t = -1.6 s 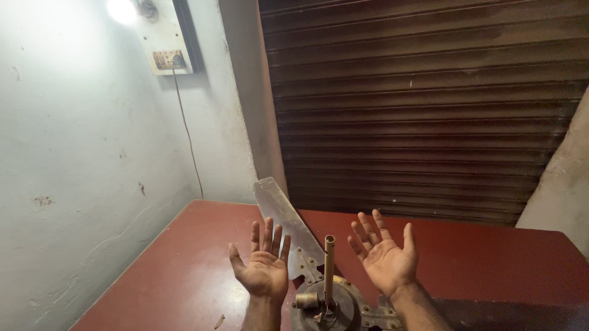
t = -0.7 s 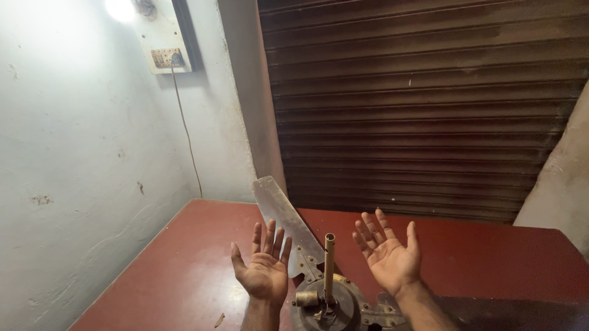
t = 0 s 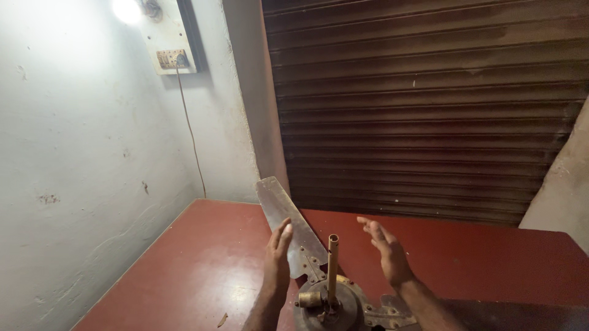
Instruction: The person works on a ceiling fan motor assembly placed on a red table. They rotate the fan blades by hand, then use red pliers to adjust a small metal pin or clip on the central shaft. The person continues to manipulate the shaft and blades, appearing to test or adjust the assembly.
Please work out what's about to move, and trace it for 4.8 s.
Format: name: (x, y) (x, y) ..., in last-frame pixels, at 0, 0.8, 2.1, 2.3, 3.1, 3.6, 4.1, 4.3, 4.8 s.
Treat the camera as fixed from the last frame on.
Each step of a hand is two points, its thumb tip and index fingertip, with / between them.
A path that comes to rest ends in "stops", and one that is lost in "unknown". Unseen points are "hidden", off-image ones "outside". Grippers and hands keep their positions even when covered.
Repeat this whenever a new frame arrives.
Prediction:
left hand: (288, 227)/(287, 217) (313, 280)/(294, 247) (297, 275)/(293, 256) (338, 327)/(301, 281) outside/(302, 292) outside/(303, 288) outside/(303, 284) outside/(305, 283) outside/(308, 279)
right hand: (377, 224)/(360, 219) (348, 265)/(353, 247) (418, 246)/(389, 233) (389, 281)/(375, 263) outside/(350, 286) outside/(351, 284) outside/(351, 283) outside/(353, 284) (346, 330)/(356, 284)

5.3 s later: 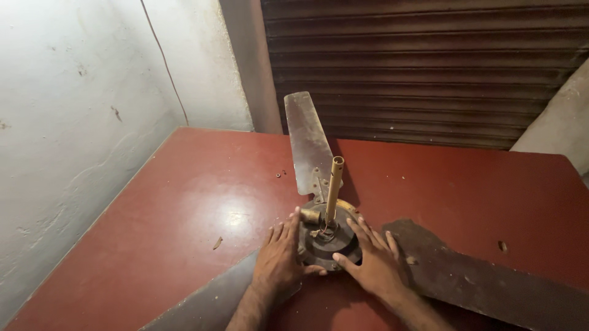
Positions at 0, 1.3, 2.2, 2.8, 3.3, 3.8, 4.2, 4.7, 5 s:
three-blade ceiling fan: (329, 234) (328, 233) (325, 235) (322, 239) (323, 243) (315, 249) (321, 258) (328, 265) (329, 262)
left hand: (325, 274)/(294, 205) (292, 276)/(266, 233) (252, 277)/(232, 245) (247, 271)/(233, 239) (283, 318)/(261, 272) outside/(259, 301) outside/(282, 320) outside outside
right hand: (335, 257)/(351, 216) (358, 274)/(363, 236) (397, 298)/(399, 263) (383, 312)/(392, 278) outside/(391, 288) outside/(393, 314) outside/(397, 324) outside outside

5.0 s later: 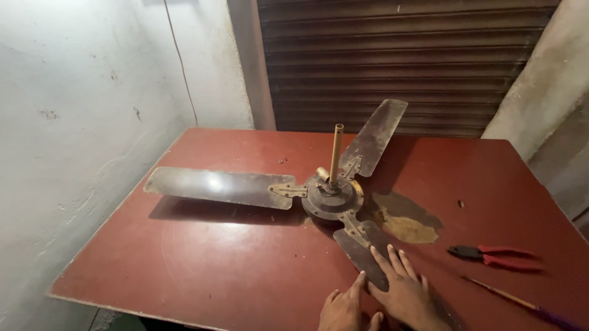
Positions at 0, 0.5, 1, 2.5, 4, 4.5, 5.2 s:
three-blade ceiling fan: (332, 196) (333, 196) (333, 196) (339, 199) (325, 191) (323, 190) (328, 178)
left hand: (379, 320)/(358, 273) (379, 326)/(358, 279) (359, 323)/(343, 279) (292, 307)/(293, 272) (229, 260)/(239, 232) (225, 242)/(235, 216) (271, 202)/(260, 180)
right hand: (368, 287)/(375, 250) (379, 297)/(383, 257) (361, 300)/(368, 261) (327, 301)/(328, 270) (269, 268)/(270, 243) (260, 256)/(264, 233) (337, 205)/(346, 206)

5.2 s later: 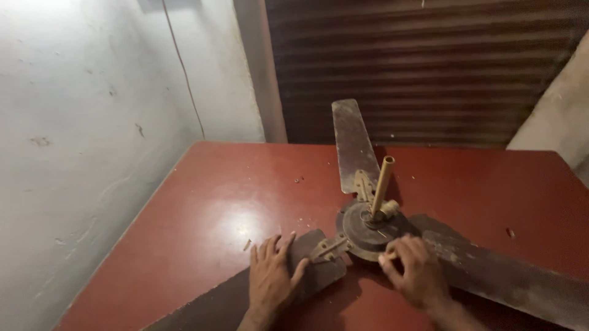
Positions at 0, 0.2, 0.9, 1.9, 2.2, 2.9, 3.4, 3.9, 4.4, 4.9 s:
three-blade ceiling fan: (372, 227) (377, 217) (379, 225) (380, 232) (377, 232) (375, 229) (381, 238) (379, 244) (384, 242) (391, 237)
left hand: (305, 261)/(290, 233) (349, 254)/(329, 216) (357, 260)/(339, 222) (386, 258)/(359, 222) (380, 259)/(358, 223) (407, 284)/(380, 239) (430, 320)/(401, 271) outside/(400, 293) outside/(394, 300) outside/(386, 304)
right hand: (384, 260)/(393, 258) (394, 244)/(404, 209) (390, 256)/(403, 219) (389, 251)/(399, 216) (385, 249)/(395, 211) (402, 266)/(418, 223) (418, 291)/(425, 255) (410, 313)/(413, 269) (404, 322)/(415, 274) (396, 322)/(412, 274)

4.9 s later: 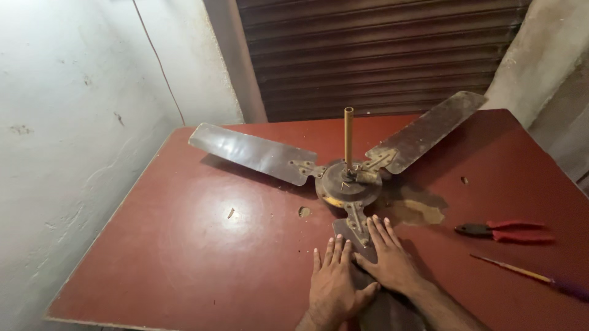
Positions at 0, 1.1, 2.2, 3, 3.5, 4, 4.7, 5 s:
left hand: (378, 287)/(344, 240) (365, 290)/(326, 240) (337, 256)/(319, 215) (303, 227)/(305, 202) (296, 231)/(302, 195) (290, 220)/(298, 184) (319, 212)/(312, 174) (313, 209)/(315, 179)
right hand: (356, 258)/(370, 217) (349, 257)/(357, 232) (365, 209)/(379, 180) (347, 209)/(366, 181) (344, 206)/(367, 178) (341, 211)/(367, 179) (372, 177)/(381, 163) (370, 179)/(374, 171)

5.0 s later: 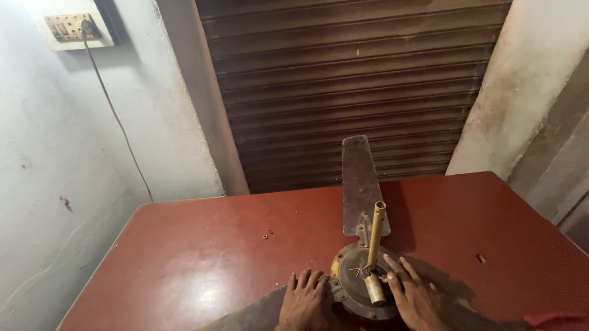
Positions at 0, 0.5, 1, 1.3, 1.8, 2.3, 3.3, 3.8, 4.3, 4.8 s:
three-blade ceiling fan: (369, 278) (370, 277) (367, 279) (366, 281) (364, 288) stops
red-handled pliers: (549, 323) (549, 323) (549, 323) (549, 323) (549, 323) (549, 323) (541, 307) (554, 315) (553, 310) (510, 253)
left hand: (327, 319)/(324, 274) (332, 304)/(325, 290) (327, 304)/(326, 292) (326, 308)/(323, 294) (323, 311)/(323, 293) (321, 315)/(319, 291) (327, 313)/(314, 275) outside/(328, 259) outside/(328, 257) (341, 307)/(308, 252)
right hand: (391, 274)/(390, 257) (390, 273)/(388, 256) (389, 276)/(388, 260) (384, 277)/(383, 259) (379, 288)/(383, 267) (379, 289)/(381, 268) (510, 318)/(503, 296) (520, 322)/(507, 294) (520, 312)/(508, 292) (506, 247)/(505, 226)

